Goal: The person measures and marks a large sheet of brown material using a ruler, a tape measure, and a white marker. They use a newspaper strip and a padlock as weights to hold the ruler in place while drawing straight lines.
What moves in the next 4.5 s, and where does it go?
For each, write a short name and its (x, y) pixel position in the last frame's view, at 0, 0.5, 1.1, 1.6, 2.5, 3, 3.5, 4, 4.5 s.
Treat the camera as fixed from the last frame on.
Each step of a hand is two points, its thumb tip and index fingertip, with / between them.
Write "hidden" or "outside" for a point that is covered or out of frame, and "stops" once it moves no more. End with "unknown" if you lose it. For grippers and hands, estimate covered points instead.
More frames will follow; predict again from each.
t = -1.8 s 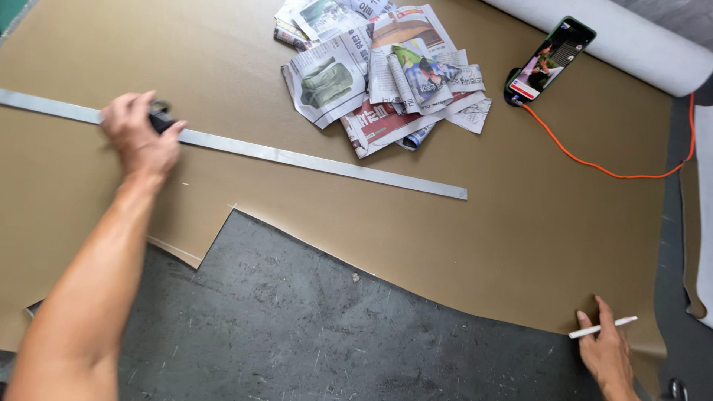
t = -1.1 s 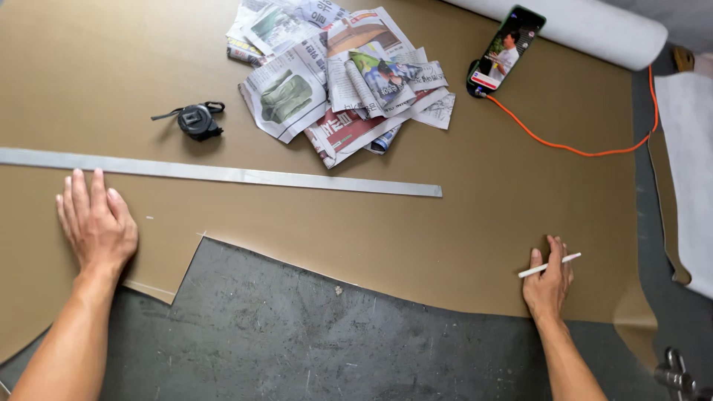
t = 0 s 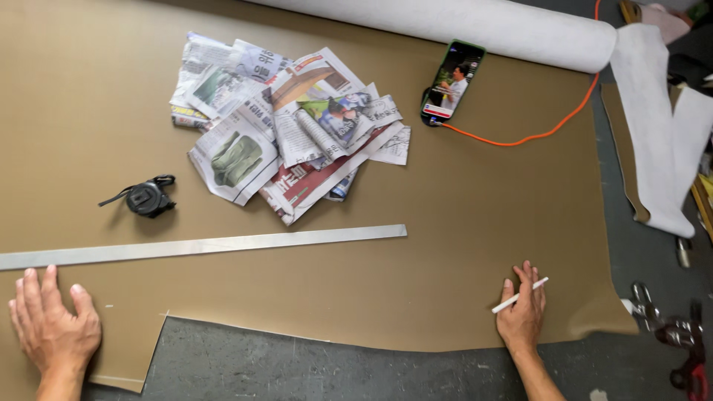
white marker: (520, 295) (564, 310) (653, 261) (663, 239) (524, 153) (460, 113) (444, 80) (432, 39) (417, 81)
smartphone on a stand: (452, 81) (452, 81) (452, 81) (452, 81) (452, 81) (450, 65) (436, 43) (418, 21) (428, 33)
orange charging cable: (535, 137) (535, 137) (535, 137) (535, 137) (535, 137) (535, 137) (503, 120) (485, 94) (478, 104)
large brown sheet: (295, 228) (318, 239) (358, 215) stops
left hand: (77, 291)/(51, 273) (91, 294)/(59, 279) (285, 268)/(254, 255) (286, 268)/(257, 255) (292, 237)/(265, 221) (289, 236)/(264, 220) (285, 233)/(260, 216) (285, 234)/(260, 217) (284, 239)/(258, 224)
right hand: (507, 283)/(517, 268) (547, 296)/(555, 284) (640, 256)/(638, 247) (638, 232)/(645, 230) unknown

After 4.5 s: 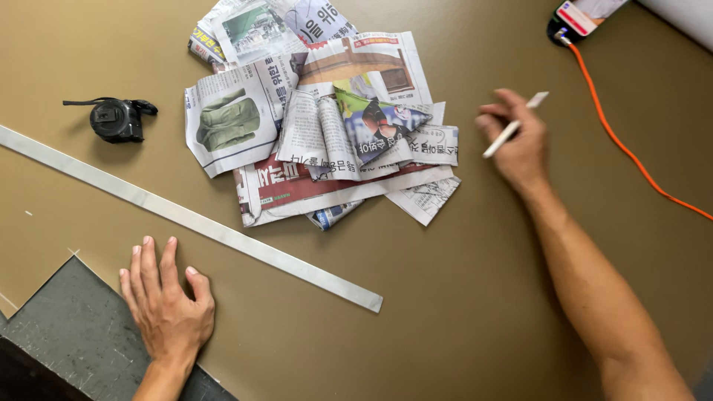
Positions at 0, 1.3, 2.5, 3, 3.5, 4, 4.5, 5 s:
white marker: (515, 125) hidden outside hidden outside outside outside outside
long newspaper strip: hidden outside outside outside outside (373, 390) (333, 343) (328, 339)
long metal ruler: (147, 200) (24, 199) (202, 197) stops
pile of newspaper pieces: (321, 117) (303, 156) (328, 221) stops
large brown sheet: (351, 245) (351, 245) (351, 245) (351, 245) (351, 245) (351, 245) (351, 245) (380, 296)
left hand: (193, 271)/(171, 240) (299, 269)/(255, 214) outside outside outside (241, 326)/(241, 315) (215, 271)/(217, 256) (251, 327)/(253, 306)
right hand: (483, 122)/(505, 91) outside outside outside outside outside outside outside

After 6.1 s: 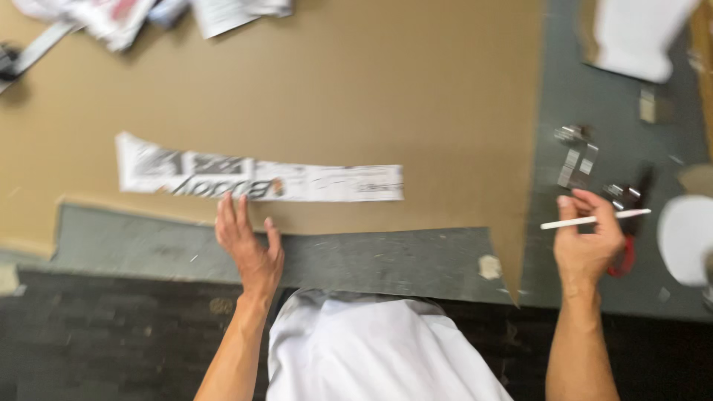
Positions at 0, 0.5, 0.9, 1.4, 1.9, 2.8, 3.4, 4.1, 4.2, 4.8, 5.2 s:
black tape measure: (7, 62) (7, 62) (65, 111) (162, 190) (237, 242) (276, 215) (277, 209) stops
white marker: (595, 218) (329, 200) (397, 220) (285, 217) (422, 236) (562, 250) (422, 264) (402, 259) (402, 256) (376, 234) (384, 227)
long newspaper strip: (262, 180) (247, 175) stops
left hand: (266, 225)/(237, 199) (73, 132)/(36, 98) unknown
right hand: (560, 198)/(571, 195) (312, 201)/(310, 187) (380, 205)/(384, 194) (263, 213)/(262, 198) (395, 243)/(395, 233) (535, 230)/(549, 214) (414, 248)/(397, 236) (388, 246)/(383, 233) (385, 243)/(382, 231) (358, 225)/(358, 213) (365, 224)/(363, 216)

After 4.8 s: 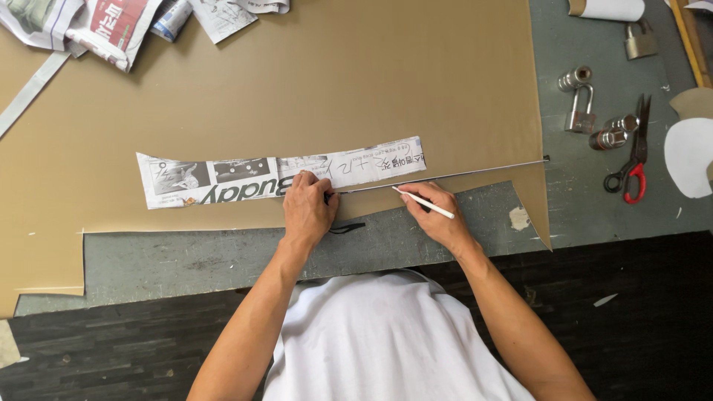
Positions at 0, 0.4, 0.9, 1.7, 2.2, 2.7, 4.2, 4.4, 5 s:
black tape measure: (326, 196) (326, 193) (330, 167) (328, 145) stops
white marker: (423, 202) (427, 195) (466, 206) (510, 208) (467, 177) (381, 226) (435, 164) stops
left hand: (334, 196)/(329, 193) (335, 194)/(328, 191) (340, 167)/(334, 163) (337, 146)/(331, 144) stops
right hand: (404, 197)/(401, 187) (408, 197)/(403, 190) (420, 203)/(416, 191) (449, 207)/(446, 194) (431, 168)/(433, 148) (350, 224)/(343, 206) (413, 159)/(414, 152) stops

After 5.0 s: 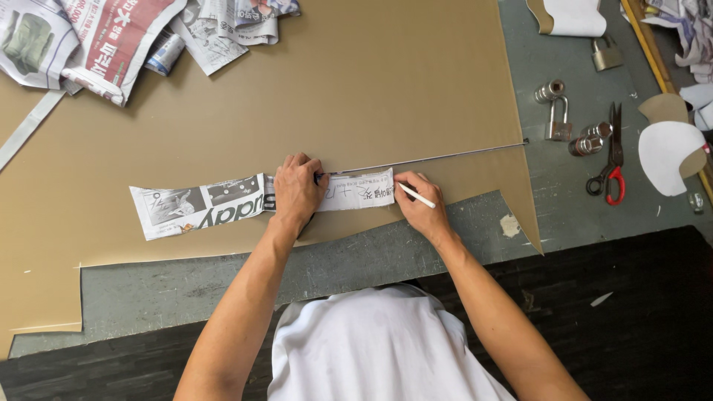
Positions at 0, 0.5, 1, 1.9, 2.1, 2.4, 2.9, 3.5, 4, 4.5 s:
black tape measure: (316, 177) (307, 228) (298, 267) (432, 80) (443, 81) stops
white marker: (416, 195) (501, 211) (383, 270) (443, 73) (464, 76) (484, 89) (454, 98) stops
long newspaper strip: (264, 194) (264, 194) (264, 194) (256, 210) (251, 217) stops
left hand: (325, 176)/(319, 172) (321, 225)/(314, 224) (333, 252)/(302, 216) (235, 230)/(221, 209) (232, 238)/(215, 215) (286, 229)/(265, 200) (299, 236)/(294, 207) (291, 239)/(278, 209) (257, 243)/(242, 217) (230, 242)/(210, 219)
right hand: (394, 181)/(395, 175) (502, 200)/(489, 183) (374, 265)/(366, 269) (428, 95)/(445, 54) (443, 85)/(464, 46) (478, 100)/(483, 66) (441, 144)/(468, 103) (379, 197)/(413, 136) stops

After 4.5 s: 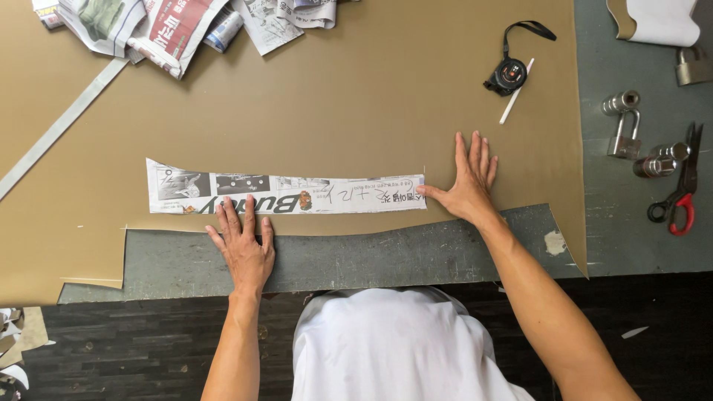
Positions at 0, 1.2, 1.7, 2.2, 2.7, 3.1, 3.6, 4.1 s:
long-shackle steel padlock: (625, 135) (625, 135) (625, 135) (625, 135) (625, 135) (625, 135) (608, 141) (537, 165)
left hand: (266, 221)/(249, 196) (271, 227)/(248, 202) (409, 213)/(408, 188) (414, 206)/(414, 185) (416, 209)/(415, 186) (416, 208)/(412, 183) (411, 209)/(408, 182) (408, 209)/(402, 179)
right hand: (418, 193)/(462, 133) (420, 197)/(465, 137) (414, 197)/(459, 139) (415, 197)/(459, 141) (414, 198)/(457, 142) (618, 169)/(648, 157) (594, 158)/(616, 145) (532, 183)/(554, 145)

